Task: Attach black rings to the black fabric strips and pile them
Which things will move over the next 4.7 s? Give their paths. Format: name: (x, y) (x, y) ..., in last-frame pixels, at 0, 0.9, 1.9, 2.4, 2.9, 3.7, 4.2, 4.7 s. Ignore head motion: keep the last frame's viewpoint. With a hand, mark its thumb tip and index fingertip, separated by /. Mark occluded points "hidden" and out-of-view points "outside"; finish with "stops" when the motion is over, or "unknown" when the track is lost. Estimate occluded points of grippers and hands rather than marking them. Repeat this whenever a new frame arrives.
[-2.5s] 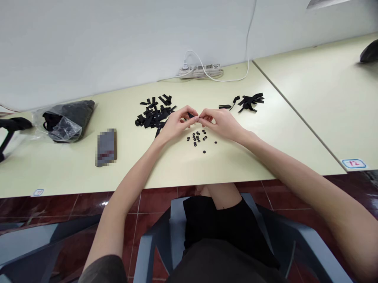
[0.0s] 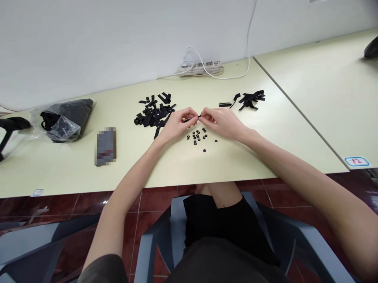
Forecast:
left hand: (199, 119)/(197, 121) (203, 119)/(200, 123) (202, 120)/(201, 125) (205, 118)/(201, 124) (205, 118)/(201, 124) (207, 119)/(201, 125) (205, 118)/(200, 124) (206, 114)/(200, 122)

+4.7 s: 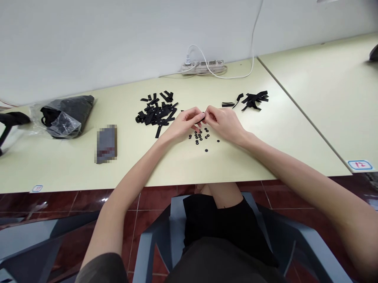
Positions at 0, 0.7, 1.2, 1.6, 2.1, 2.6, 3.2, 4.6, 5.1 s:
black fabric strip: (197, 117) (198, 116) (199, 114) (200, 114) (202, 115) (203, 116) (204, 116) (201, 120) (206, 120)
left hand: (209, 113)/(202, 122) (204, 115)/(198, 122) (202, 113)/(194, 118) (202, 115)/(197, 115) (203, 116)/(198, 116) (204, 116)/(200, 116) (206, 115)/(200, 117) (203, 121)/(202, 121) (205, 118)/(201, 118)
right hand: (206, 115)/(208, 121) (205, 117)/(209, 123) (206, 120)/(210, 127) (206, 121)/(207, 128) (206, 120)/(209, 128) (207, 118)/(211, 128) (204, 119)/(200, 115) (204, 123)/(203, 126) (204, 123)/(202, 124)

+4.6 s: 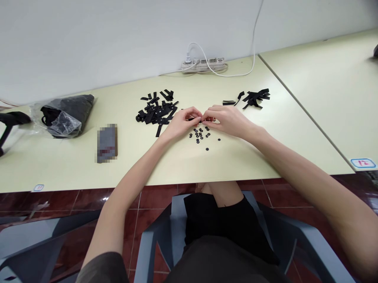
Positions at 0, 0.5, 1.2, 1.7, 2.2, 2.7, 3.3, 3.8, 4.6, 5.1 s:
left hand: (204, 119)/(203, 119) (205, 117)/(201, 117) (204, 115)/(201, 115) (204, 116)/(202, 114) (203, 118)/(201, 114) (205, 115)/(202, 114) (206, 115)/(203, 114) (205, 107)/(204, 113) (202, 114)/(202, 113) (200, 113)/(200, 111)
right hand: (204, 121)/(204, 125) (205, 121)/(203, 122) (204, 118)/(202, 120) (203, 120)/(202, 120) (203, 118)/(202, 118) (204, 117)/(203, 119) (204, 117)/(202, 119) (204, 115)/(204, 116) stops

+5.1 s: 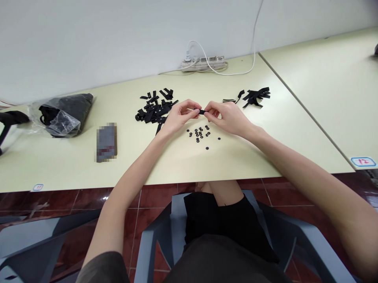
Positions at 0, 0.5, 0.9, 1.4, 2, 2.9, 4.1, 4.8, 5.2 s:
black fabric strip: hidden hidden hidden hidden hidden hidden (168, 105) (193, 106) (194, 109)
small black ring: hidden hidden hidden hidden hidden (215, 119) (202, 121) hidden hidden
left hand: (200, 112)/(200, 110) (199, 108)/(199, 109) (198, 109)/(199, 110) (200, 111)/(201, 111) (197, 111)/(199, 111) (195, 114)/(198, 113) (169, 104)/(172, 104) (201, 109)/(196, 106) (201, 109)/(197, 109)
right hand: (205, 115)/(205, 117) (205, 107)/(207, 111) (204, 109)/(205, 112) (204, 115)/(205, 117) (208, 108)/(209, 113) (236, 91)/(247, 97) (205, 122)/(203, 126) (203, 112)/(202, 115) (201, 117)/(203, 115)

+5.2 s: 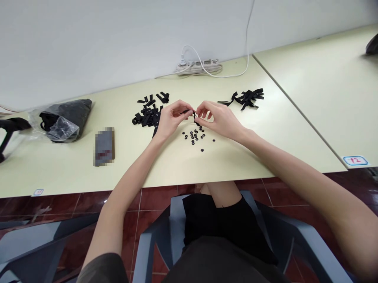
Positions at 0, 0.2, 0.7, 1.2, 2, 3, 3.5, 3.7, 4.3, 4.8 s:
left hand: (196, 112)/(192, 112) (199, 113)/(193, 115) (199, 113)/(193, 114) (198, 112)/(193, 112) (197, 117)/(196, 118) (200, 115)/(199, 118) (198, 114)/(198, 117) (199, 114)/(199, 117) (203, 114)/(201, 118) (196, 111)/(194, 114)
right hand: (196, 119)/(198, 118) (196, 119)/(198, 117) (198, 118)/(199, 120) (197, 113)/(199, 115) (198, 116)/(199, 115) (203, 115)/(202, 119) (200, 115)/(201, 118) (202, 113)/(202, 117) (204, 115)/(202, 119) (207, 119)/(208, 128)

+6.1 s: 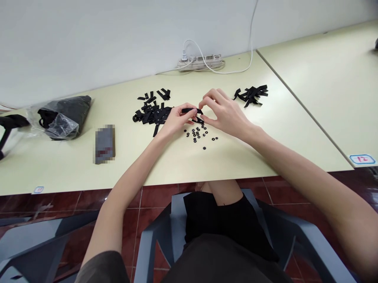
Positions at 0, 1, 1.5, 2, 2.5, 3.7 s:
black fabric strip: (193, 110) (193, 120) (193, 121) (193, 121) (193, 120) (193, 118)
left hand: (199, 110)/(199, 113) (198, 124)/(199, 127) (197, 126)/(200, 129) (197, 126)/(200, 129) (199, 123)/(200, 127) (201, 119)/(201, 124)
right hand: (202, 117)/(194, 107) (202, 127)/(205, 128) (203, 128)/(205, 130) (204, 127)/(205, 131) (204, 126)/(202, 127) (204, 121)/(203, 123)

